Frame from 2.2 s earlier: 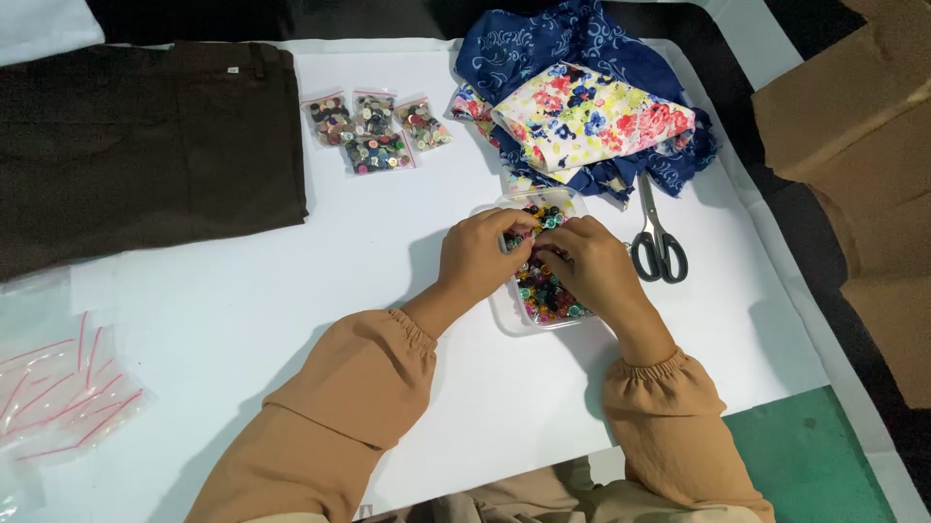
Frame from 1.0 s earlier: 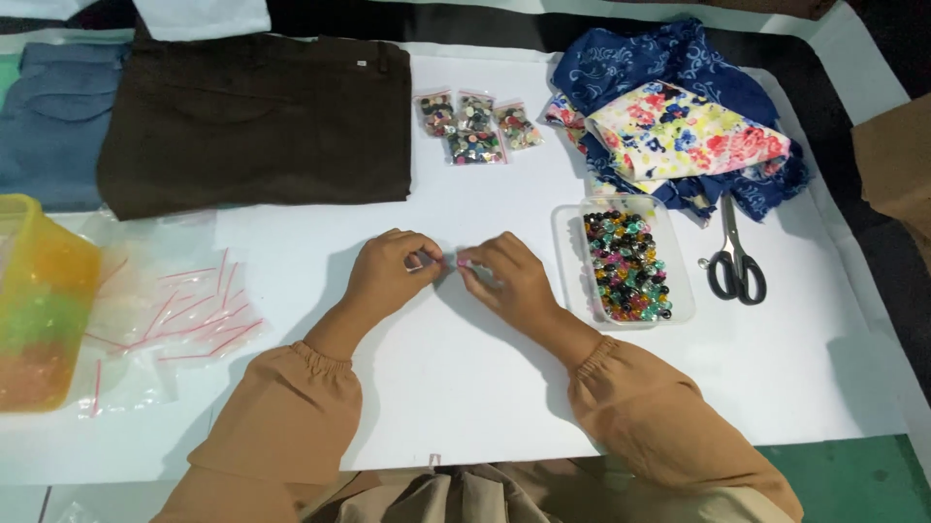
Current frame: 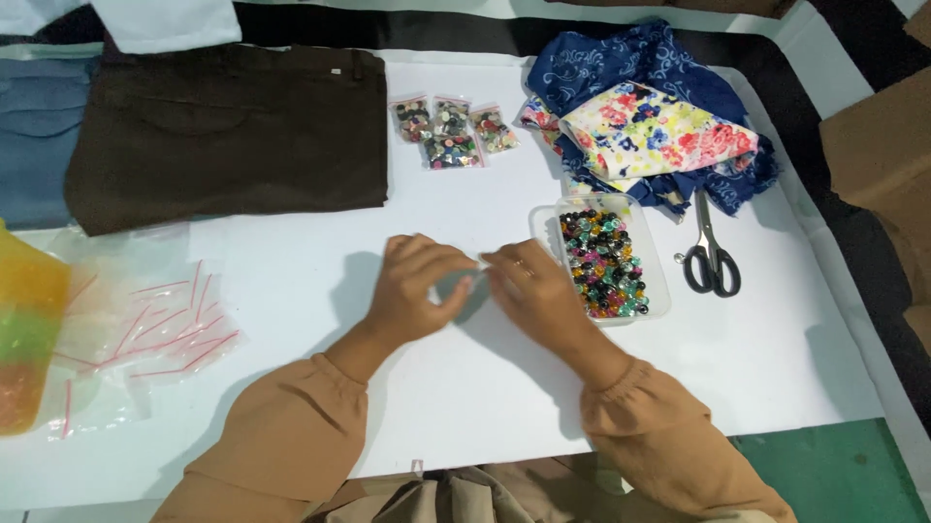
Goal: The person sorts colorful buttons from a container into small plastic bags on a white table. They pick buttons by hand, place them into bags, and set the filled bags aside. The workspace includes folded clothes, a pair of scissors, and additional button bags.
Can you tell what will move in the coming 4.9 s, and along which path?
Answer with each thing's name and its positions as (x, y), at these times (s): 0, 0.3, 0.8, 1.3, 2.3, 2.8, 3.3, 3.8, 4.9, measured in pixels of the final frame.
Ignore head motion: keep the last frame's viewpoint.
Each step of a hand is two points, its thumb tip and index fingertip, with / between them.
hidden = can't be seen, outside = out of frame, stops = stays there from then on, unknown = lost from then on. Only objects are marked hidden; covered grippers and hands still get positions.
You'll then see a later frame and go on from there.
pink button: hidden hidden hidden hidden hidden hidden (449, 310) (418, 270) hidden
left hand: (469, 278)/(477, 268) (565, 285)/(570, 279) (593, 250)/(592, 248) (590, 248)/(590, 249) (598, 248)/(598, 244) (589, 232)/(590, 225) (414, 271)/(406, 259) (403, 276)/(404, 269) (459, 280)/(470, 256)
right hand: (493, 272)/(482, 258) (609, 245)/(600, 237) (612, 261)/(610, 253) (612, 263)/(609, 253) (615, 258)/(615, 245) (619, 243)/(628, 231) (455, 313)/(453, 306) (422, 282)/(426, 269) (497, 237)/(496, 224)

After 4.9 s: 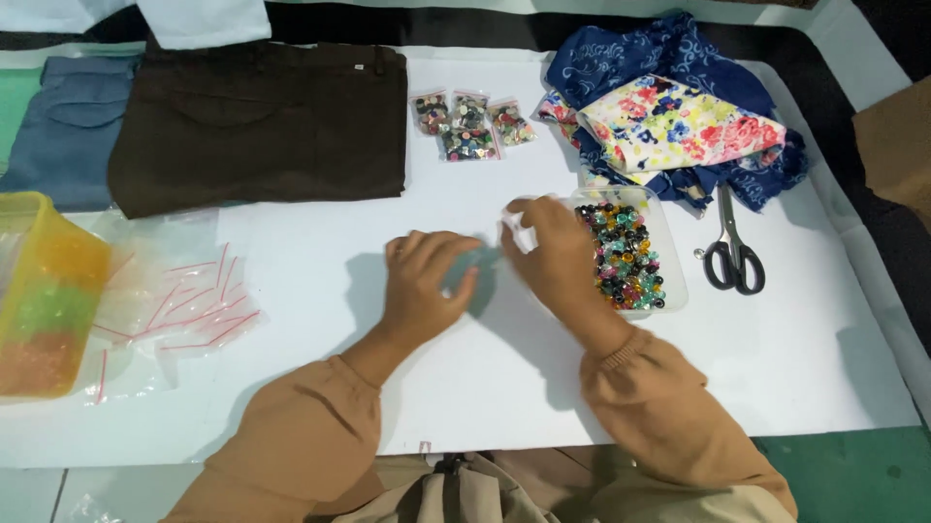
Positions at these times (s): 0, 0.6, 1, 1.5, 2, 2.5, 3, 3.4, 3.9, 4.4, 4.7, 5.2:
pink button: hidden hidden hidden hidden hidden (569, 240) (402, 264) (419, 272) stops
pink button: hidden hidden hidden hidden hidden (621, 229) (442, 280) (432, 271) stops
left hand: (471, 266)/(482, 242) (600, 250)/(597, 249) (601, 251)/(604, 250) (602, 250)/(603, 251) (609, 255)/(608, 251) (570, 245)/(559, 239) (397, 267)/(399, 266) (412, 276)/(415, 269) (408, 273)/(406, 273) (467, 269)/(483, 275) (572, 237)/(587, 238) (584, 222)/(586, 229)
right hand: (510, 225)/(509, 212) (632, 255)/(628, 244) (623, 273)/(624, 260) (634, 261)/(634, 248) (634, 261)/(633, 244) (625, 222)/(636, 220) (444, 280)/(439, 272) (439, 277)/(432, 272) (439, 275)/(432, 270) (521, 218)/(517, 216) (623, 212)/(612, 206) (611, 240)/(608, 219)

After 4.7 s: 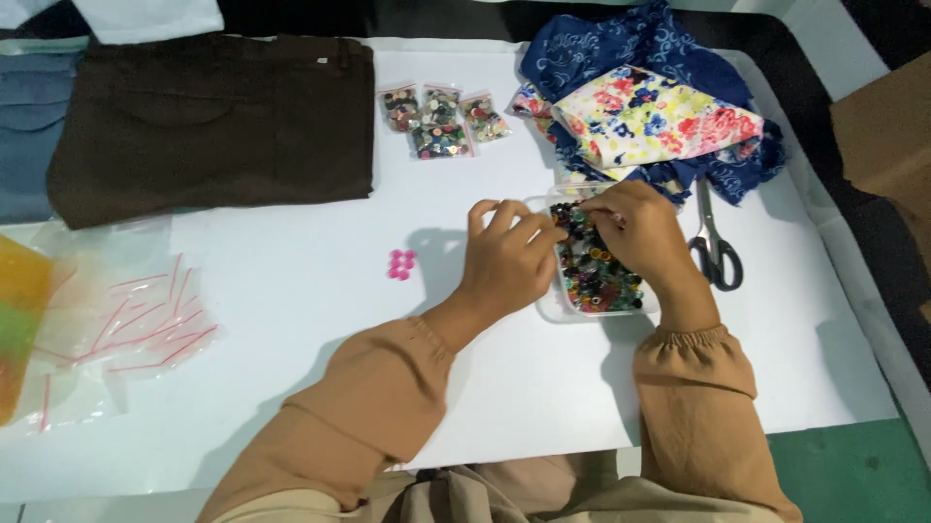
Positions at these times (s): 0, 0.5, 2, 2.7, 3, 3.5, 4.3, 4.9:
pink button: hidden hidden (568, 214) (381, 279) (388, 291) stops
pink button: hidden hidden (581, 214) (428, 299) (399, 291) stops
left hand: (542, 238)/(558, 240) (558, 221)/(560, 227) (573, 218)/(572, 208) (378, 286)/(370, 277) (381, 298)/(380, 290) (381, 297)/(383, 279) (91, 342)/(63, 320) (70, 368)/outside
right hand: (596, 210)/(584, 204) (586, 238)/(582, 217) (588, 225)/(583, 212) (425, 303)/(426, 291) (402, 298)/(398, 284) (406, 295)/(397, 280) (182, 408)/(182, 401) (105, 335)/(41, 324)

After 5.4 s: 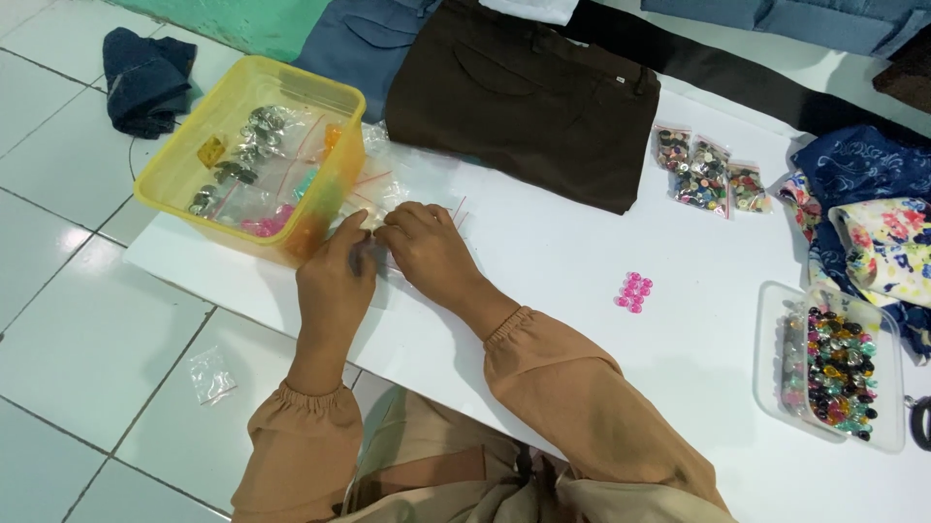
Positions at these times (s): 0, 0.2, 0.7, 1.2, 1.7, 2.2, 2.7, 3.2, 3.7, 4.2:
small clear zip bag: (372, 241) (371, 245) (419, 247) (638, 237) (644, 241) (637, 249) (651, 264) (638, 259) (636, 237) (640, 242)
left hand: (364, 252)/(361, 213) (361, 250)/(363, 219) (408, 247)/(404, 245) (633, 229)/(638, 223) (630, 240)/(624, 244) (623, 242)/(627, 249) (650, 284)/(674, 248) (647, 274)/(664, 239) (652, 254)/(645, 214) (655, 263)/(647, 219)
right hand: (391, 239)/(384, 235) (383, 247)/(378, 235) (438, 243)/(434, 236) (662, 239)/(646, 231) (677, 250)/(679, 238) (668, 253)/(660, 253) (659, 270)/(653, 258) (660, 262)/(662, 248) (661, 292)/(648, 279) (653, 285)/(640, 271)

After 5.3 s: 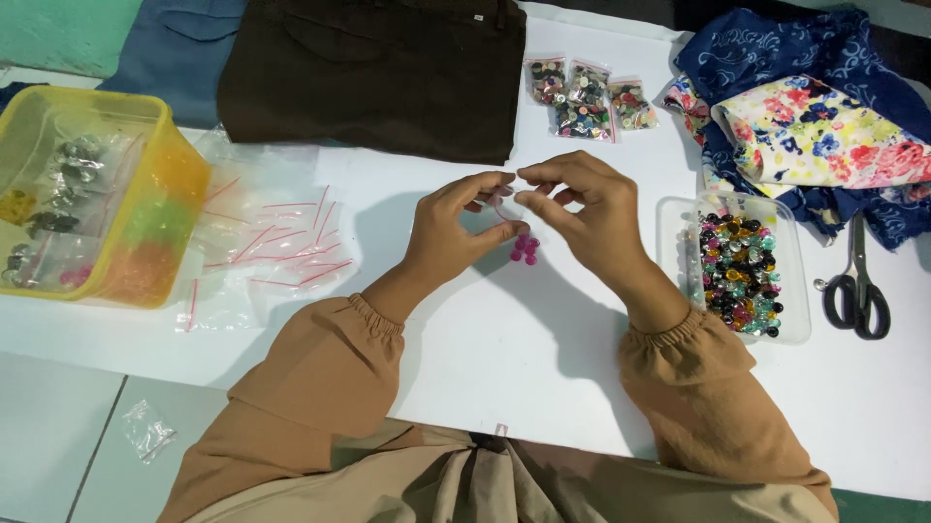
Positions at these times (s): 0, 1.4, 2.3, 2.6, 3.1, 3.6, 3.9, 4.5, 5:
pink button: (519, 245) (519, 245) (519, 245) (519, 245) (519, 245) (530, 237) (534, 199) hidden hidden
pink button: (529, 250) (529, 250) (529, 250) (531, 252) (538, 231) (542, 235) hidden hidden hidden
small clear zip bag: (502, 206) (493, 201) (488, 194) (486, 202) (482, 195) (486, 199) (494, 206) (482, 192) (481, 195)
left hand: (524, 227)/(509, 180) (513, 216)/(498, 171) (510, 207)/(493, 162) (512, 210)/(497, 172) (507, 202)/(492, 165) (510, 207)/(493, 167) (523, 219)/(507, 174) (508, 200)/(488, 158) (511, 202)/(489, 159)
right hand: (517, 193)/(522, 173) (538, 240)/(529, 226) (541, 219)/(530, 204) (539, 259)/(519, 253) (529, 246)/(518, 231) (536, 247)/(522, 233) (532, 208)/(528, 189) (534, 263)/(528, 250) (524, 264)/(515, 246)

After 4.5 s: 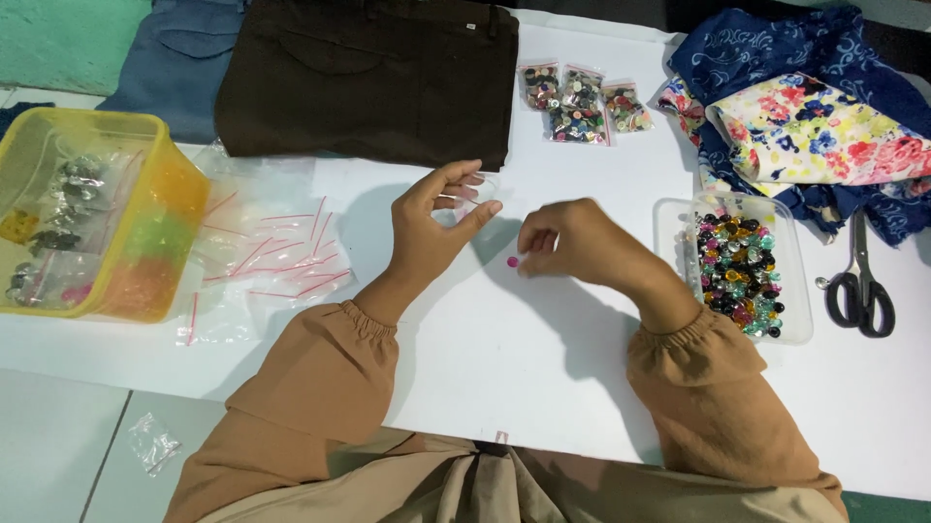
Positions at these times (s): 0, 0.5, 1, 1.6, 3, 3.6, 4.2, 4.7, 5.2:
pink button: (512, 261) (512, 263) (523, 245) hidden hidden hidden hidden hidden hidden
pink button: (525, 266) (529, 251) (534, 237) hidden hidden hidden hidden hidden hidden
small clear zip bag: (473, 199) (473, 201) (478, 203) (497, 230) (126, 264) outside outside outside hidden
left hand: (498, 206)/(477, 165) (502, 208)/(479, 166) (503, 214)/(484, 171) (513, 233)/(513, 191) (145, 234)/(109, 194) outside (24, 285)/(21, 295) (277, 265)/(280, 252) (650, 303)/(657, 294)
right hand: (527, 267)/(521, 255) (518, 269)/(508, 251) (527, 251)/(517, 241) (520, 219)/(513, 199) (220, 268)/(229, 259) (67, 280)/(56, 266) (46, 280)/(47, 278) (369, 273)/(363, 269) (737, 302)/(734, 284)

